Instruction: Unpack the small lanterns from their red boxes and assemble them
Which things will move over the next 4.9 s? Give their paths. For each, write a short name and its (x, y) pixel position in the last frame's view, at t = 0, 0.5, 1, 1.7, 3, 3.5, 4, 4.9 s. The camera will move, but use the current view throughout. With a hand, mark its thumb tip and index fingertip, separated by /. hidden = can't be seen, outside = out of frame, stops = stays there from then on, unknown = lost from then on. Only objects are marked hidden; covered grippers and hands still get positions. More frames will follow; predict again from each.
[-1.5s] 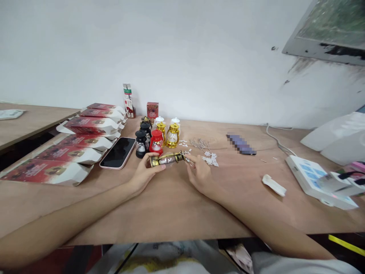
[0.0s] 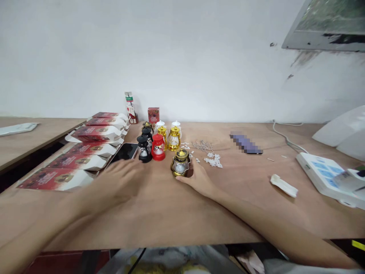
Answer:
red and white cardboard box: (56, 180) (56, 193) (106, 155) (166, 109) (171, 105) (171, 106) (173, 100) (175, 109)
left hand: (129, 191)/(142, 171) (58, 193)/(67, 174) unknown
right hand: (176, 178)/(182, 161) (194, 177)/(195, 162) (158, 129)/(158, 104) (183, 96)/(185, 105) (181, 96)/(179, 96) (182, 107)/(179, 103) (177, 107)/(180, 102) (187, 85)/(175, 97)

